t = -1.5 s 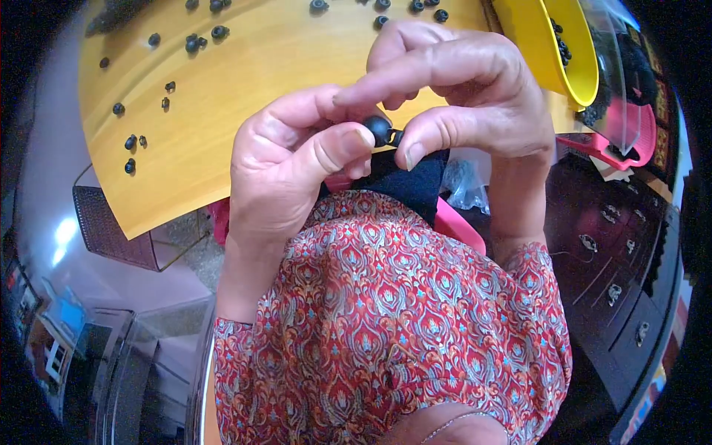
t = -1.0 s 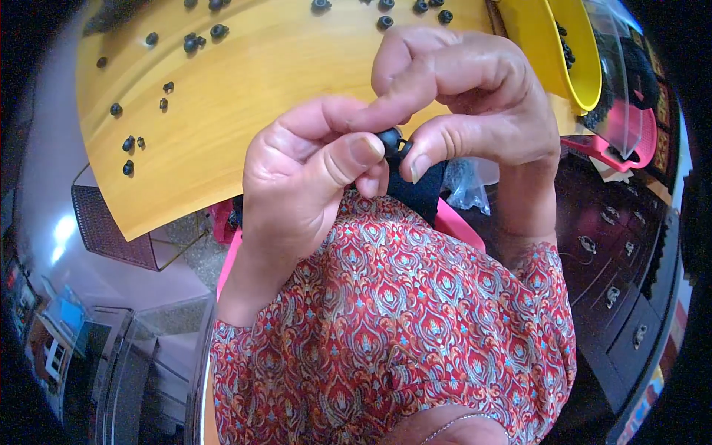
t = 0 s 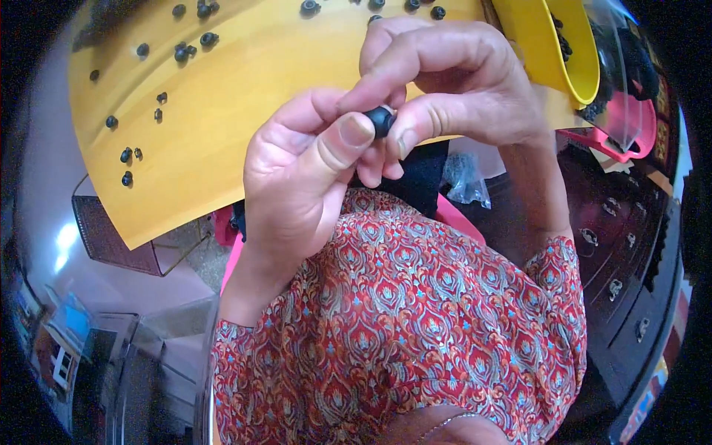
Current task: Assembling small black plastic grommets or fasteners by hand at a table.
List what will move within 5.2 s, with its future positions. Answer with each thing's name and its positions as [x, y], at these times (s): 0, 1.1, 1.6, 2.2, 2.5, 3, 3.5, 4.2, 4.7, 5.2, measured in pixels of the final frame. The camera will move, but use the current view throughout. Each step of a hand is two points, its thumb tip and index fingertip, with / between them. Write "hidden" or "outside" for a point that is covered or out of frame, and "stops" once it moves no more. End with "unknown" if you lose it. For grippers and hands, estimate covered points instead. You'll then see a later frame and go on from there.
round black plastic fastener body: [378, 121] [373, 114] [379, 108] [406, 104] [398, 98] [406, 117] [406, 129] [410, 156] stops
small black plastic plunger insert: [390, 120] [390, 110] [385, 101] [413, 92] [406, 88] [419, 119] [423, 128] [425, 154] [422, 152] [420, 145]
left hand: [347, 108]/[379, 92] [346, 117]/[361, 98] [354, 105]/[377, 94] [357, 101]/[365, 92] [377, 99]/[399, 96] [398, 131]/[394, 95] [400, 143]/[389, 106] [416, 166]/[403, 139] [417, 173]/[406, 139] [413, 167]/[403, 134]
right hand: [397, 156]/[363, 129] [395, 123]/[390, 94] [393, 125]/[381, 88] [417, 121]/[413, 98] [406, 115]/[414, 94] [428, 135]/[434, 96] [430, 144]/[439, 109] [424, 164]/[435, 145] [436, 168]/[429, 160] [428, 162]/[430, 145]

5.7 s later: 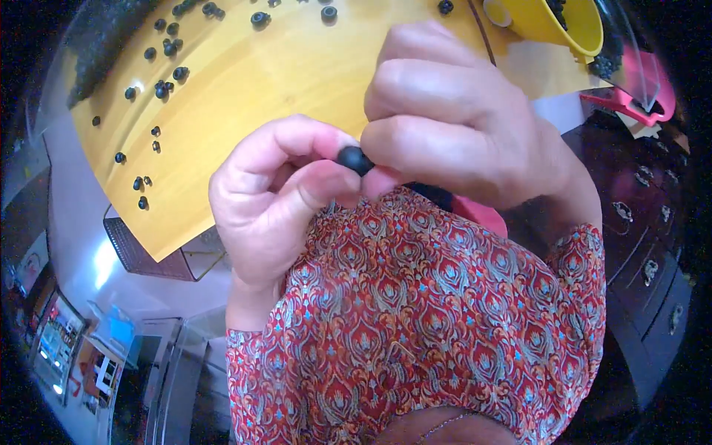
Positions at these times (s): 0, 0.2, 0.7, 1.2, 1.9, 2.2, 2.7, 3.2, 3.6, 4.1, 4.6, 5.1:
round black plastic fastener body: [352, 159] [354, 151] [353, 145] [372, 169] [376, 174] [354, 140] [355, 128] [335, 118] [326, 130] [334, 133] [345, 133] [354, 144]
small black plastic plunger insert: [367, 167] [376, 157] [377, 148] [391, 175] [377, 156] [370, 148] [374, 129] [350, 109] [343, 123] [353, 131] [365, 126] [371, 126]
left hand: [343, 170]/[337, 142] [343, 165]/[337, 133] [342, 164]/[339, 128] [364, 179]/[354, 146] [356, 178]/[363, 140] [332, 149]/[349, 123] [331, 136]/[345, 103] [342, 137]/[313, 94] [324, 143]/[306, 112] [323, 149]/[320, 114] [336, 151]/[327, 114] [334, 152]/[350, 136]
right hand: [369, 213]/[368, 146] [391, 217]/[368, 129] [391, 167]/[370, 114] [398, 196]/[389, 158] [396, 208]/[349, 166] [375, 170]/[324, 122] [395, 149]/[358, 100] [360, 128]/[337, 96] [364, 130]/[338, 91] [372, 147]/[356, 111] [383, 158]/[374, 104] [354, 193]/[352, 125]

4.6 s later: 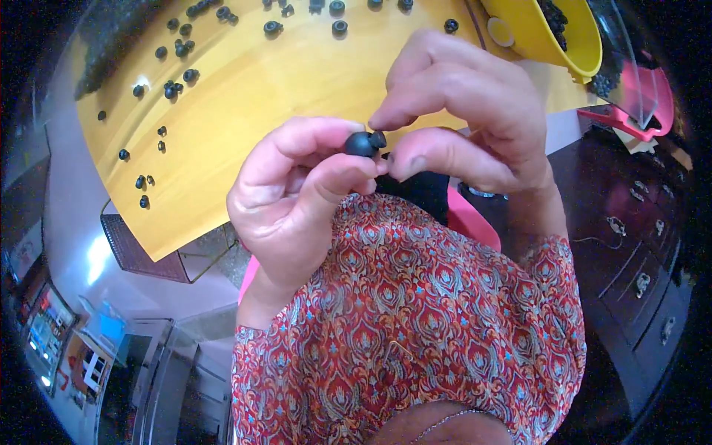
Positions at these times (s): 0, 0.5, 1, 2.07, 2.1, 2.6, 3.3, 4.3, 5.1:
round black plastic fastener body: [358, 146] [369, 157] [372, 144] [363, 142] [368, 146] [377, 164] [354, 129] [348, 124] [362, 152]
small black plastic plunger insert: [378, 140] [383, 140] [389, 140] [380, 142] [383, 149] [387, 168] [369, 125] [363, 121] [369, 128]
left hand: [350, 162]/[341, 126] [351, 164]/[362, 148] [338, 142]/[369, 125] [347, 142]/[357, 125] [350, 145]/[359, 126] [363, 157]/[365, 149] [317, 125]/[344, 112] [340, 135]/[332, 114] [377, 169]/[346, 142]
right hand: [394, 172]/[389, 120] [367, 204]/[371, 140] [409, 170]/[388, 118] [396, 145]/[382, 110] [397, 149]/[380, 112] [397, 185]/[359, 142] [384, 142]/[364, 99] [376, 153]/[385, 117] [384, 160]/[389, 156]

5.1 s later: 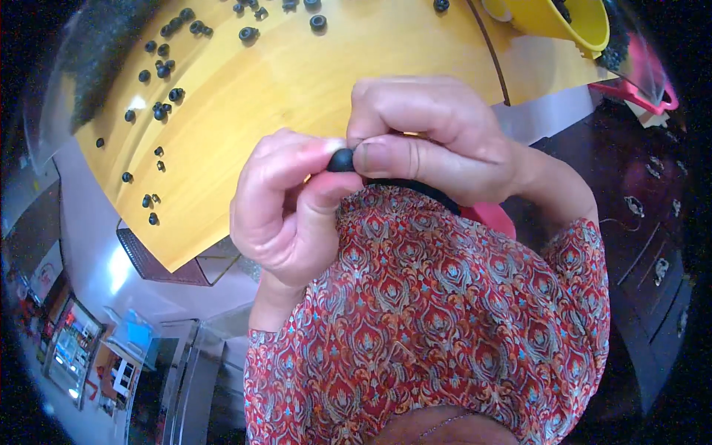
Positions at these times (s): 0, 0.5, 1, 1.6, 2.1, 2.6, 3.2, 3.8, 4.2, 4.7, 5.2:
round black plastic fastener body: [342, 161] [334, 142] [338, 146] [334, 146] [338, 181] [338, 165] [329, 167] [323, 153] [323, 149] [329, 151] [326, 156]
small black plastic plunger insert: [345, 136] [350, 140] [351, 146] [347, 143] hidden hidden hidden [342, 152] [340, 148] [338, 159] [354, 148]
left hand: [359, 178]/[323, 154] [318, 161]/[317, 131] [309, 152]/[332, 126] [330, 159]/[322, 129] [303, 169]/[351, 156] [312, 167]/[336, 136] [300, 173]/[344, 150] [300, 173]/[319, 127] [299, 169]/[308, 122] [304, 169]/[322, 116] [300, 169]/[319, 123]
right hand: [364, 168]/[373, 161] [368, 142]/[369, 142] [370, 152]/[350, 121] [364, 154]/[348, 118] [363, 179]/[341, 154] [371, 173]/[343, 144] [372, 176]/[336, 161] [373, 159]/[341, 134] [364, 154]/[337, 134] [362, 158]/[336, 145] [377, 167]/[360, 134]

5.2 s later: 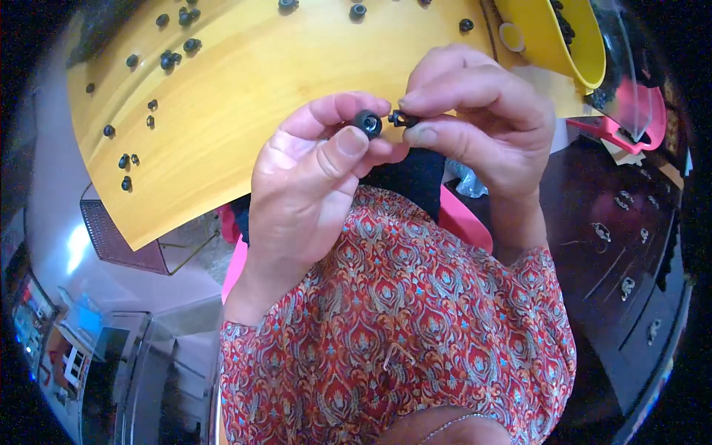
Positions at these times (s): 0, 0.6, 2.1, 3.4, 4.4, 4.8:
round black plastic fastener body: [367, 123] [361, 113] [348, 112] [345, 109] [363, 131] [385, 136]
small black plastic plunger insert: [402, 119] [383, 114] [367, 112] [359, 112] [383, 137] [401, 145]
left hand: [344, 128]/[361, 94] [345, 126]/[345, 87] [340, 130]/[334, 91] [328, 117]/[337, 85] [351, 135]/[377, 113] [356, 135]/[391, 117]
right hand: [415, 142]/[416, 105] [396, 133]/[389, 101] [389, 127]/[381, 102] [387, 123]/[377, 103] [412, 135]/[341, 83] [410, 174]/[367, 113]

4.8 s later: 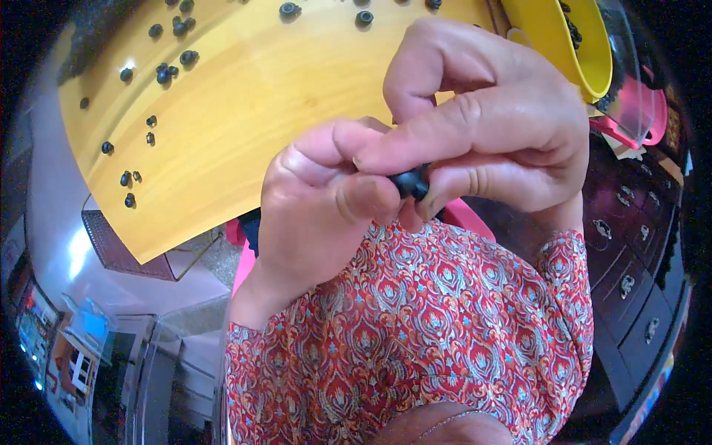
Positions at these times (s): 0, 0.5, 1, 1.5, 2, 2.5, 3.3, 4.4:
round black plastic fastener body: [406, 181] [373, 129] [398, 144] [414, 155] [383, 122] [374, 119] [389, 199] [403, 306]
small black plastic plunger insert: [421, 190] [385, 136] [415, 152] [406, 139] [398, 126] [390, 119] [408, 191] [418, 301]
left hand: [383, 190]/[406, 146] [346, 121]/[386, 104] [371, 149]/[399, 117] [388, 160]/[404, 126] [355, 122]/[386, 103] [358, 129]/[379, 107] [392, 214]/[366, 170] [396, 319]/[397, 280]
right hand: [430, 223]/[391, 162] [389, 131]/[359, 122] [435, 184]/[382, 126] [441, 179]/[403, 131] [417, 146]/[369, 118] [409, 128]/[394, 88] [423, 203]/[422, 187] [424, 304]/[433, 306]

